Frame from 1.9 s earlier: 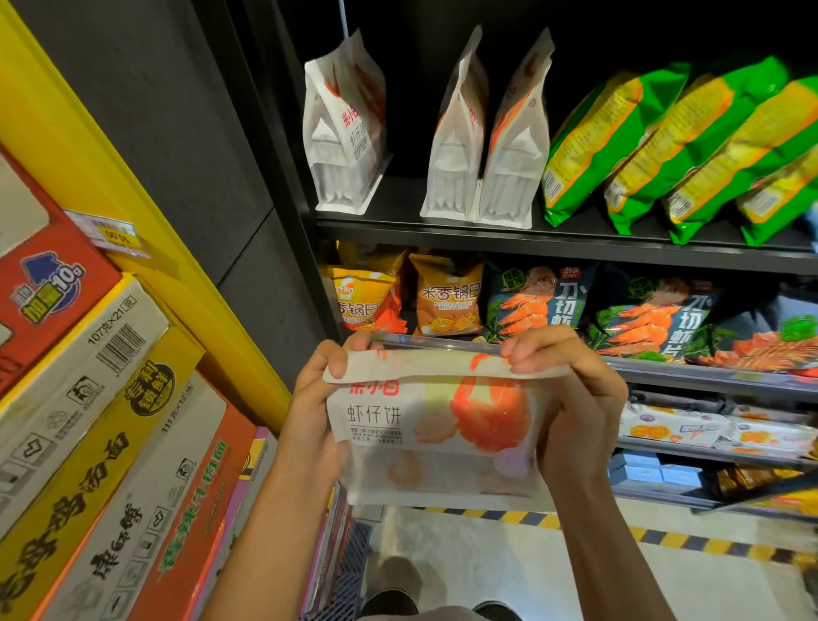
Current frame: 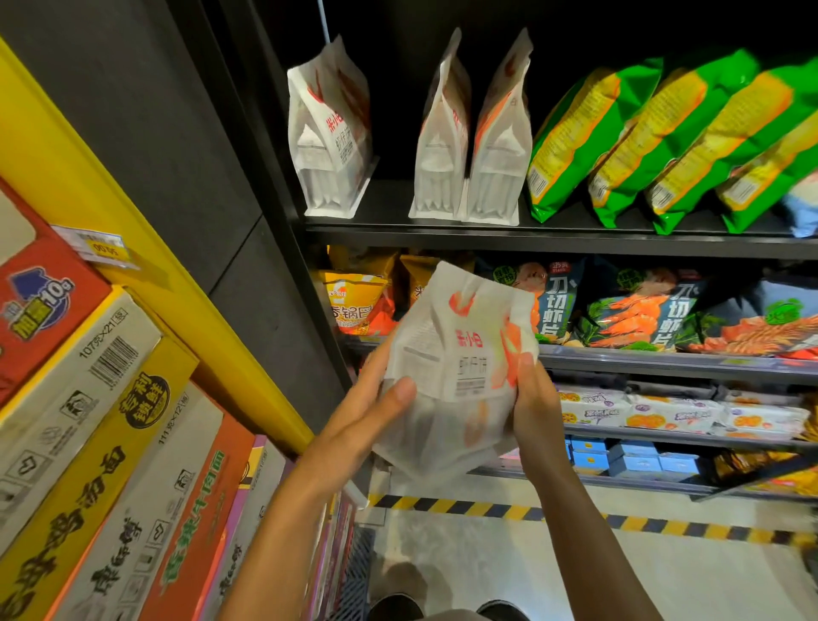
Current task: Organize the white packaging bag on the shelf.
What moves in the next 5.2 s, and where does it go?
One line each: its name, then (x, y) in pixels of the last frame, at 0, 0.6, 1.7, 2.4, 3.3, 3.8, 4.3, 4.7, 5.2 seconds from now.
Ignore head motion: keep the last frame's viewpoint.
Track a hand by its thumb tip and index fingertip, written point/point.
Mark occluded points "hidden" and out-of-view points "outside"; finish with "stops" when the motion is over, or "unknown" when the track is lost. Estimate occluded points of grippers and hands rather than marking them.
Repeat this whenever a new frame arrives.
white shrimp cracker bag: (454, 371) (419, 346) (414, 329) (442, 350) (407, 312) (330, 195) (362, 167) (378, 155) (380, 129)
white shrimp cracker bag: (331, 133) (331, 133) (331, 133) (331, 133) (331, 133) (331, 133) (331, 133) (331, 133) (286, 82)
left hand: (406, 391)/(410, 326) (345, 359)/(375, 350) (352, 364)/(375, 347) (386, 388)/(381, 346) (361, 400)/(330, 310) (371, 294)/(258, 210) (389, 235)/(339, 152) (371, 224)/(363, 152) (351, 160)/(317, 82)
right hand: (526, 352)/(501, 352) (487, 329)/(454, 313) (446, 406)/(467, 285) (528, 354)/(494, 338) (511, 330)/(498, 298) (374, 263)/(383, 192) (364, 201)/(380, 138) (387, 180)/(398, 128) (360, 167)/(352, 110)

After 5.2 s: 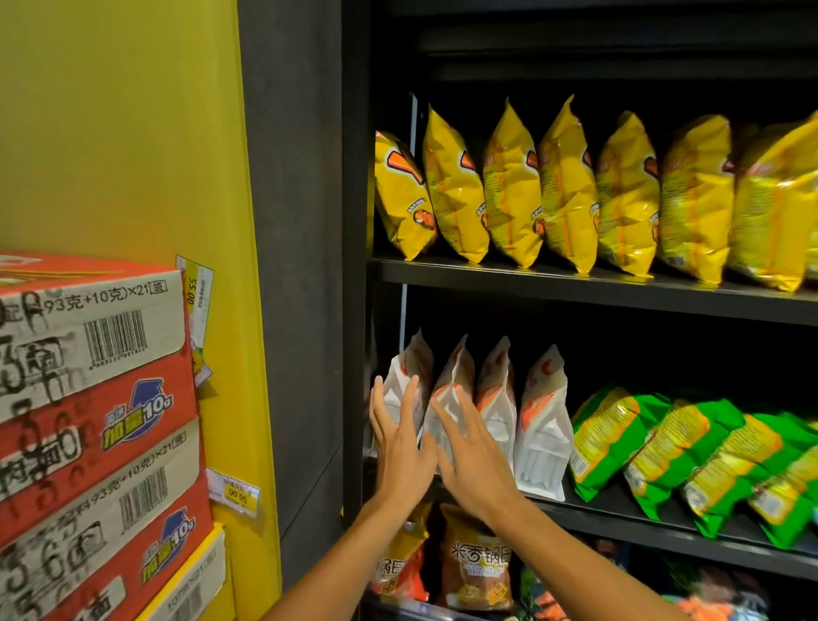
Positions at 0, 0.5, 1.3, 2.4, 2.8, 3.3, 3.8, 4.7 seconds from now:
white shrimp cracker bag: (405, 384) (411, 402) (405, 474) outside outside outside outside outside
left hand: (428, 428)/(417, 376) (431, 446)/(416, 394) (383, 479)/(356, 423) outside outside outside outside outside
right hand: (436, 437)/(437, 394) (434, 443)/(439, 394) (453, 481)/(465, 427) outside outside outside outside outside

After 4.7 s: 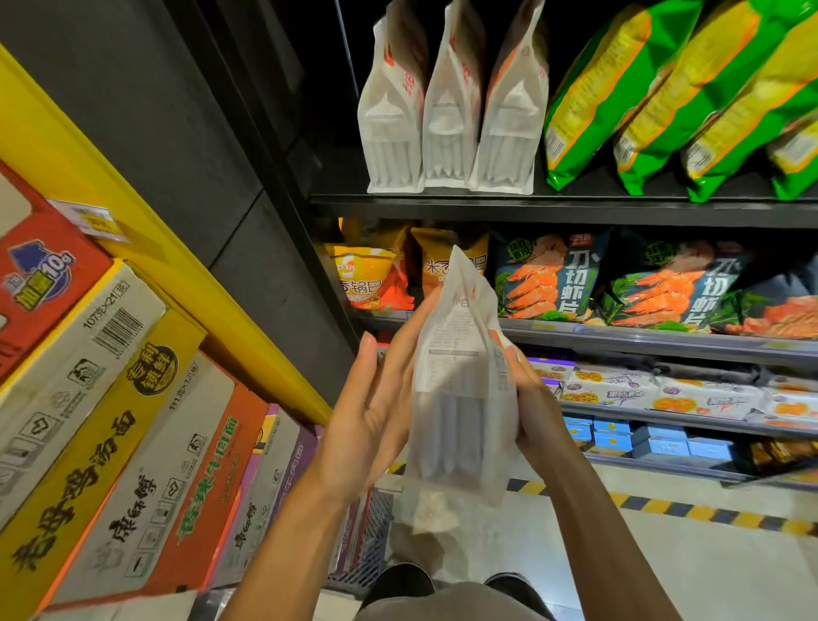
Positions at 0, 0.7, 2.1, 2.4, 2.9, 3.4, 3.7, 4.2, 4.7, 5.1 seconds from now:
white shrimp cracker bag: (460, 382) (444, 340) (430, 365) (429, 371) (401, 298) (234, 150) (249, 83) (317, 131) (310, 130) (324, 97)
left hand: (395, 335)/(447, 305) (369, 341)/(374, 321) (369, 353)/(391, 344) (386, 410)/(388, 356) (374, 368)/(314, 290) (265, 231)/(191, 185) (303, 182)/(170, 117) (343, 190)/(265, 108) (355, 203)/(322, 123) (358, 154)/(319, 82)
right hand: (501, 340)/(485, 329) (533, 312)/(525, 284) (468, 357)/(469, 356) (491, 391)/(475, 350) (479, 331)/(486, 283) (308, 179)/(330, 83) (220, 205)/(288, 16) (317, 142)/(323, 58) (354, 109)/(351, 30) (356, 133)/(365, 55)

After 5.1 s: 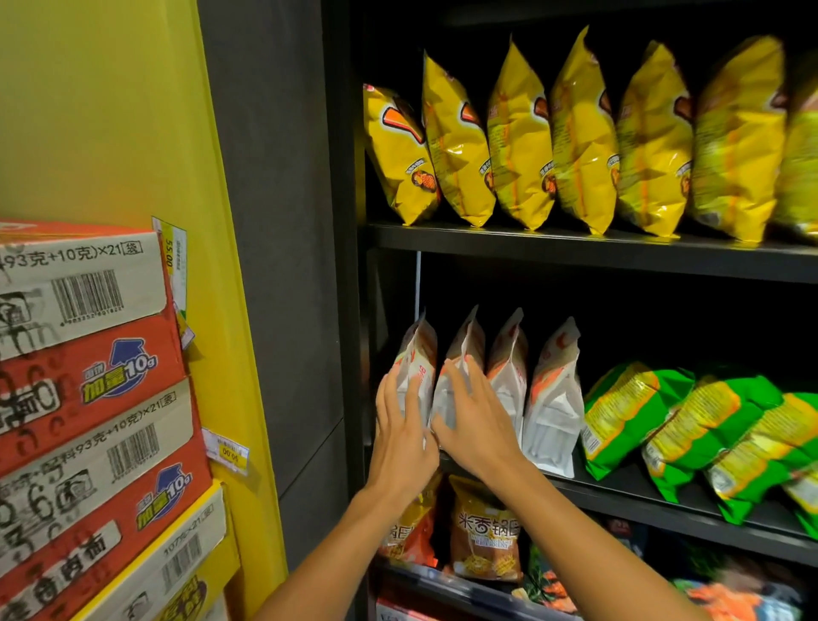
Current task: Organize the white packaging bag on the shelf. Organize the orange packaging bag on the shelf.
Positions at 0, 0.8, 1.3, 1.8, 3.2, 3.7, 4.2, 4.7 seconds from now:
left hand: (432, 421)/(416, 369) (434, 413)/(423, 360) (470, 433)/(477, 380) outside outside outside outside unknown
right hand: (435, 407)/(451, 357) (447, 431)/(450, 363) (554, 463)/(556, 409) outside outside outside outside unknown

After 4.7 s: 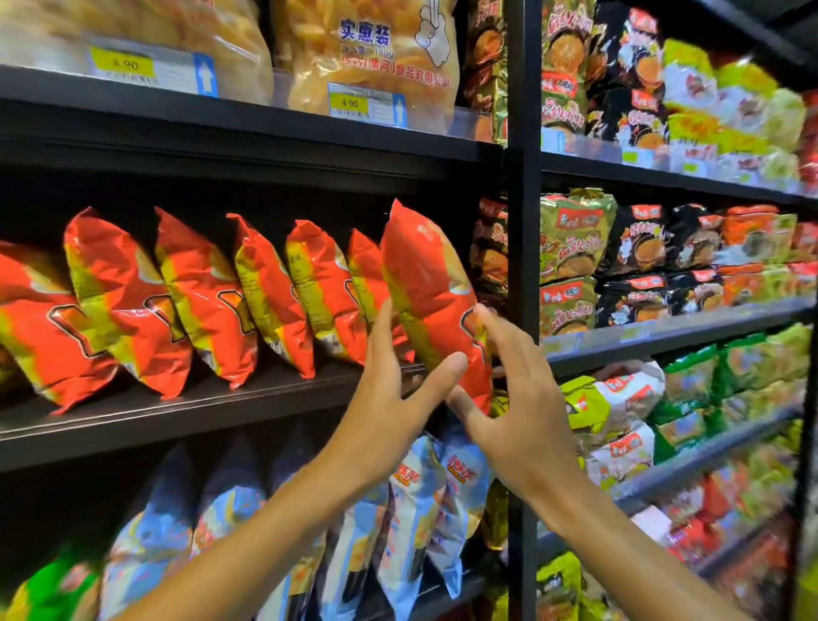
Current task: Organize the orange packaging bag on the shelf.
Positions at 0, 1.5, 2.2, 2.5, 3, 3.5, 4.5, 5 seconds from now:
orange fries snack bag: (435, 307) outside outside outside outside outside outside outside
left hand: (461, 359)/(417, 290) (538, 620)/(523, 600) outside outside outside/(517, 618) outside outside outside
right hand: (447, 382)/(480, 309) (580, 603)/(575, 587) outside outside outside outside/(575, 619) outside/(638, 613) outside

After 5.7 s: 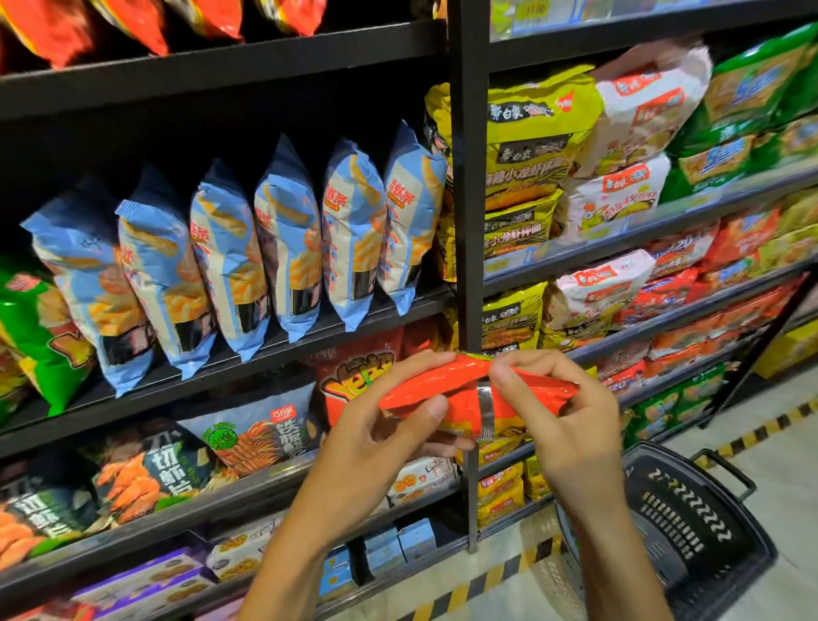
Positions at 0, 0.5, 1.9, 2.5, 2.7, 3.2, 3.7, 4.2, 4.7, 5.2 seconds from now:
orange fries snack bag: (476, 394) (454, 362) outside outside outside outside stops
orange fries snack bag: (294, 13) (294, 13) (294, 13) (294, 13) (294, 13) (294, 13) (294, 13) outside outside (373, 138)
left hand: (439, 400)/(451, 357) (379, 358)/(432, 354) outside (300, 46)/(298, 11) (303, 50)/(297, 13) (293, 36)/outside (238, 46)/(234, 21) (237, 44)/(230, 22) outside (273, 101)/(284, 55)
right hand: (501, 372)/(498, 379) (558, 331)/(489, 337) outside outside outside outside outside outside outside (335, 85)/outside

